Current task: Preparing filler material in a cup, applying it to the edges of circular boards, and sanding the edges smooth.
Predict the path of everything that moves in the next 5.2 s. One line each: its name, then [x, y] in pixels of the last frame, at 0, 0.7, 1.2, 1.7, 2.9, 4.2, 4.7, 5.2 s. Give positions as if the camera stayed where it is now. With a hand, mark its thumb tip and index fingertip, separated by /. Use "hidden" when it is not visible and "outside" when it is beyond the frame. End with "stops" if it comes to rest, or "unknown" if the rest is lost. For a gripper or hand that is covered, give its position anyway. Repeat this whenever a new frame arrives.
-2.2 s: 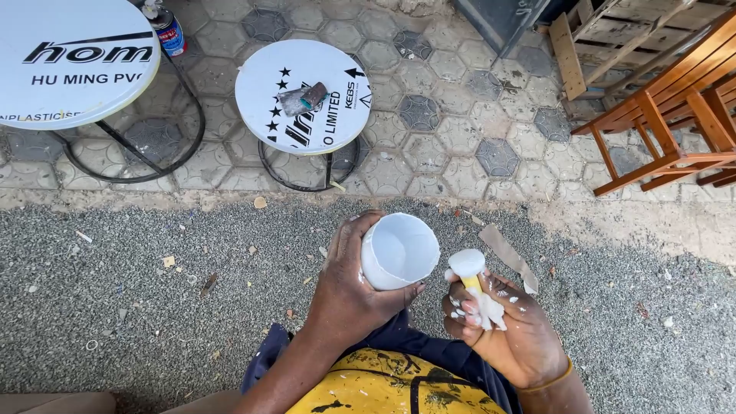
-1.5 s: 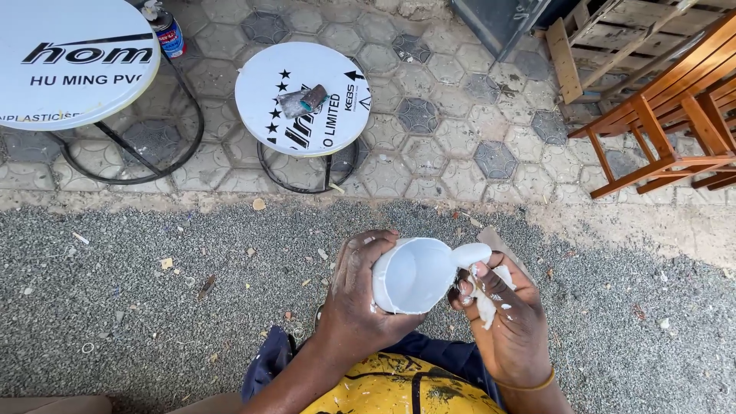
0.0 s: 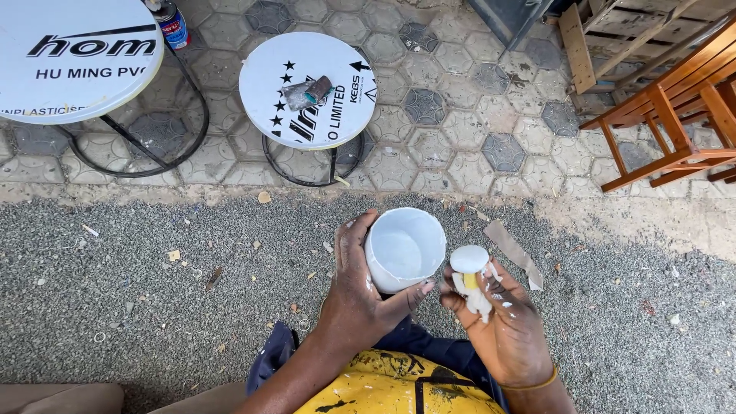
white plastic cup: [405, 248] [430, 280] [432, 283] [428, 276] [340, 237] outside [24, 223] [30, 235]
white knob with yellow taped stem: [469, 269] [500, 273] [499, 272] [503, 271] [339, 195] outside [12, 242] [17, 258]
left hand: [428, 287]/[374, 212] [441, 319]/[417, 238] [442, 315]/[417, 242] [431, 300]/[411, 236] [340, 281]/[337, 211] outside [30, 219]/[20, 229] [34, 227]/[26, 241]
right hand: [480, 275]/[460, 252] [508, 278]/[495, 232] [507, 276]/[493, 230] [517, 275]/[499, 240] [366, 213]/[363, 200] [65, 197]/[70, 201] [99, 225]/[108, 221] [80, 219]/[83, 220]

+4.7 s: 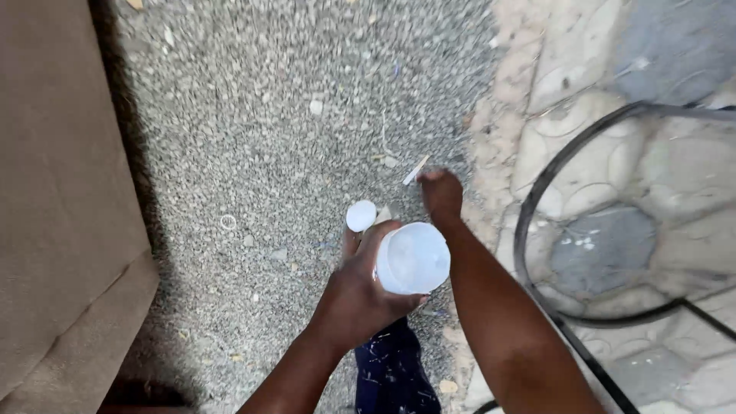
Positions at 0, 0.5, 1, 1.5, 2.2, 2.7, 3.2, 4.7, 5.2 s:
white plastic cup: [412, 259] [375, 328] hidden hidden hidden hidden hidden hidden hidden
white knob with yellow taped stem: [362, 217] [316, 289] hidden hidden hidden hidden hidden hidden hidden
flat wooden stirring stick: [416, 170] [426, 198] outside hidden hidden hidden hidden hidden hidden
left hand: [419, 307]/[399, 228] [392, 378]/[362, 293] unknown
right hand: [420, 176]/[427, 181] [430, 189]/[429, 189] outside unknown

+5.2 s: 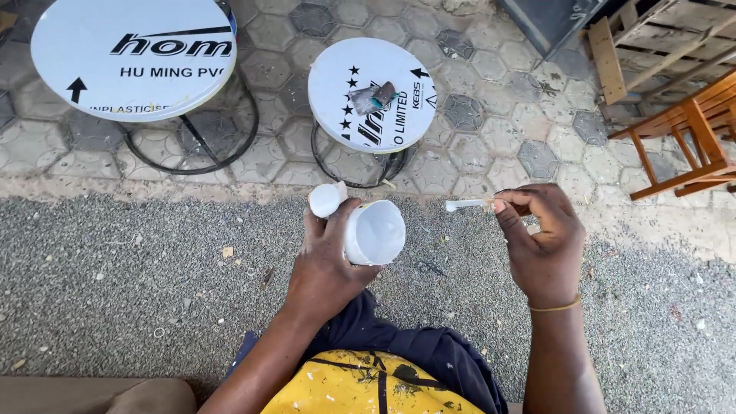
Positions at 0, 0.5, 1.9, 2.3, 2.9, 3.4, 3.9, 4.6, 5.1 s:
white plastic cup: [375, 232] [380, 224] [405, 225] [411, 229] [411, 235] [407, 237] [400, 244] [390, 238] [394, 241]
white knob with yellow taped stem: [325, 200] [329, 196] [360, 196] [361, 198] [362, 202] [358, 203] [350, 207] [336, 207] [343, 208]
flat wooden stirring stick: [470, 204] [477, 206] [474, 213] [483, 218] [449, 240] [449, 240] [444, 251] [436, 252] [429, 248]
left hand: [379, 272]/[359, 205] [395, 261]/[363, 198] [419, 259]/[389, 202] [422, 261]/[396, 200] [418, 273]/[396, 205] [417, 275]/[394, 211] [410, 281]/[390, 215] [405, 276]/[373, 212] [411, 279]/[380, 217]
right hand: [500, 200]/[500, 197] [501, 209]/[500, 207] [496, 222]/[494, 218] [516, 227]/[516, 224] [472, 250]/[475, 239] [472, 253]/[469, 242] [467, 252]/[462, 249] [454, 259]/[449, 256] [452, 260]/[456, 248]

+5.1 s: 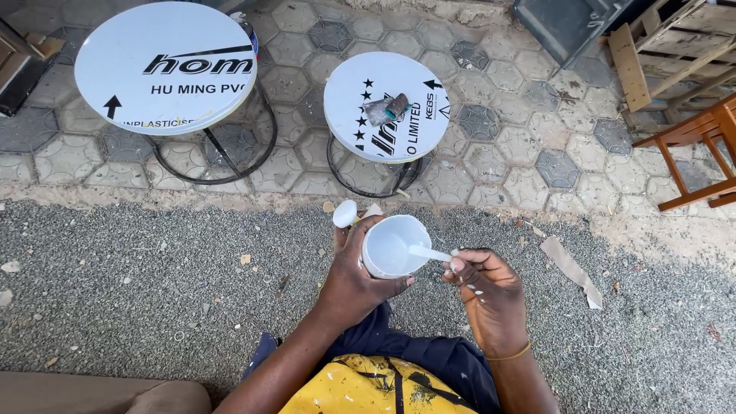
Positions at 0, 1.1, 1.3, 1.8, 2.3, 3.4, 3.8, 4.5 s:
white plastic cup: [397, 246] [386, 249] [374, 240] [372, 241] [381, 247] [381, 251] [383, 254] [389, 261]
white knob with yellow taped stem: [347, 214] [336, 218] [322, 215] [322, 216] [333, 218] [333, 222] [336, 222] [347, 224]
flat wooden stirring stick: [432, 254] [422, 269] [424, 264] [429, 251] [421, 258] [414, 234] [399, 231] [404, 237]
left hand: [412, 283]/[384, 222] [403, 283]/[373, 225] [395, 274]/[359, 216] [393, 275]/[356, 215] [399, 282]/[366, 222] [391, 288]/[369, 225] [394, 289]/[369, 227] [397, 296]/[376, 234]
right hand: [456, 266]/[460, 255] [437, 275]/[434, 278] [445, 274]/[440, 273] [451, 267]/[446, 264] [437, 268]/[438, 258] [438, 246]/[439, 237] [425, 251]/[424, 244] [415, 254]/[420, 246]

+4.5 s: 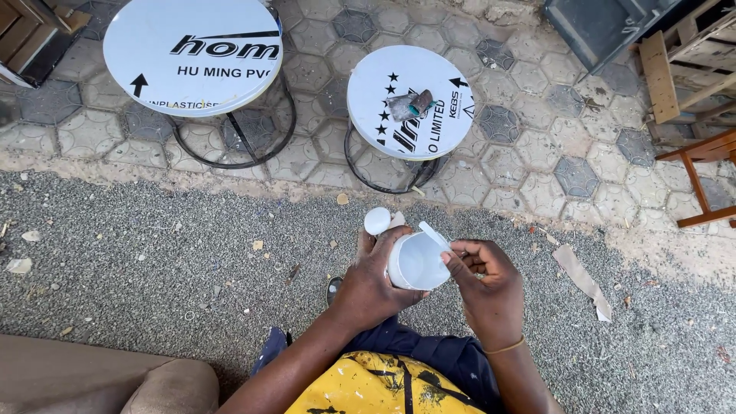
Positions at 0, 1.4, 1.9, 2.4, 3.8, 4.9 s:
white plastic cup: [419, 261] [455, 301] [452, 296] [456, 304] [423, 247] [374, 186]
white knob with yellow taped stem: [378, 221] [434, 248] [432, 243] [440, 249] [371, 217] [293, 195]
flat wooden stirring stick: [436, 238] [446, 243] [451, 241] [467, 229] [440, 223] [384, 163]
left hand: [425, 297]/[408, 233] [453, 347]/[455, 268] [451, 342]/[450, 259] [451, 344]/[455, 270] [444, 292]/[407, 219] [304, 211]/[314, 202]
right hand: [446, 256]/[451, 248] [466, 255]/[462, 249] [466, 254]/[466, 244] [482, 245]/[480, 237] [448, 289]/[454, 244] [361, 204]/[385, 173]

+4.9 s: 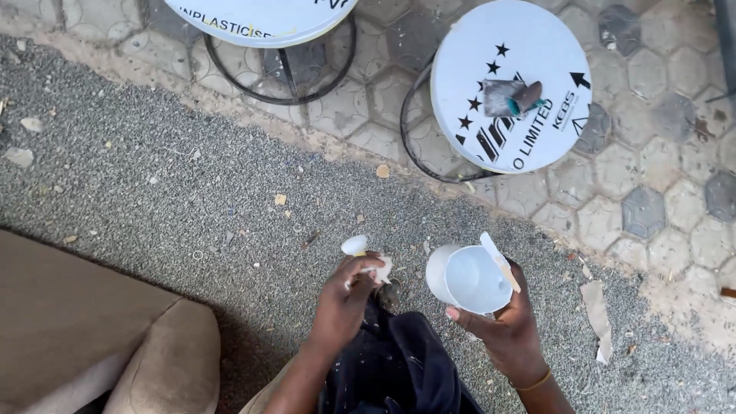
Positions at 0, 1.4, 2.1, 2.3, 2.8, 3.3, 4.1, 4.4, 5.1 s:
white plastic cup: [471, 277] [354, 183] [343, 184] stops
white knob with yellow taped stem: [359, 250] [343, 213] [342, 214] [352, 212] [361, 217] [358, 221] [359, 224] [367, 211] [365, 200]
flat wooden stirring stick: [499, 261] [356, 172] [349, 177] stops
small round wooden chip: [383, 171] [383, 171] [383, 171] [383, 171] [384, 172] [374, 192] [358, 194] stops
left hand: [369, 277]/[384, 268] [355, 216]/[354, 218] [353, 218]/[355, 217] [362, 219]/[364, 216] [371, 222]/[375, 219] [366, 226]/[371, 222] [366, 229]/[362, 231] [368, 228]/[364, 231] [367, 228]/[374, 226]
right hand: [453, 312]/[487, 257] [350, 192]/[356, 171] [349, 193]/[354, 174] [375, 181]/[375, 170] [386, 178]/[386, 165] [381, 191]/[380, 189] [363, 224]/[365, 233] [367, 217]/[369, 215] [372, 200]/[376, 198]

